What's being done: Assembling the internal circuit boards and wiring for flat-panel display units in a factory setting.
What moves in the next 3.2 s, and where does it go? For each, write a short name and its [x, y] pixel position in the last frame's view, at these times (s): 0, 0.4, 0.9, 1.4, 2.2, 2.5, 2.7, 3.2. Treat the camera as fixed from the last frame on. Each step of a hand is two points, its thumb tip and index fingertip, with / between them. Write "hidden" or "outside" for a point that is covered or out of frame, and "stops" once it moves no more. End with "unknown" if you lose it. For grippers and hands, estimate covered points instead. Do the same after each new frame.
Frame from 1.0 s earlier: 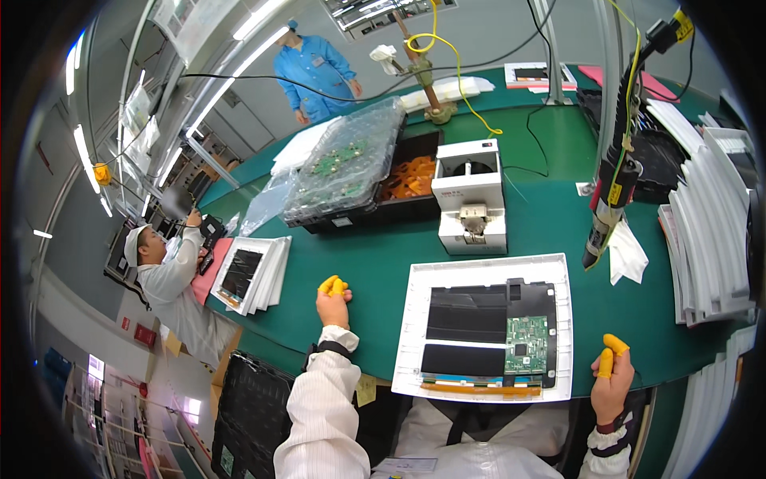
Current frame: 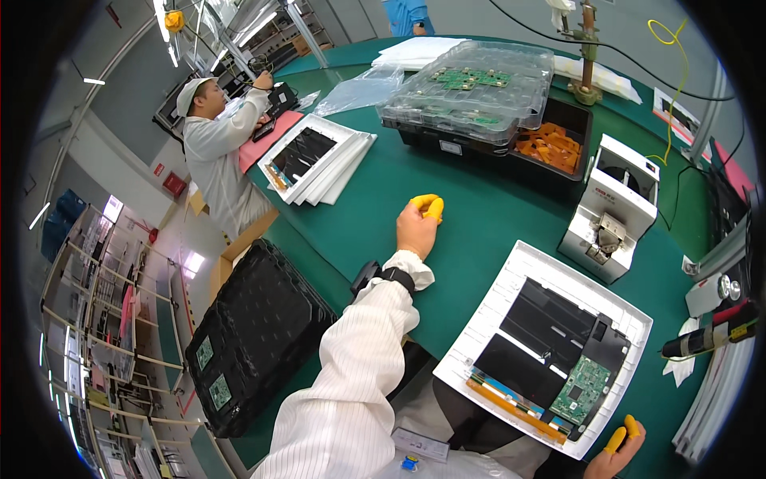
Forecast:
left hand: [439, 204]/[435, 199] [446, 198]/[444, 191] [447, 198]/[446, 192] [448, 197]/[444, 191] [452, 206]/[444, 195] [456, 222]/[449, 211] stops

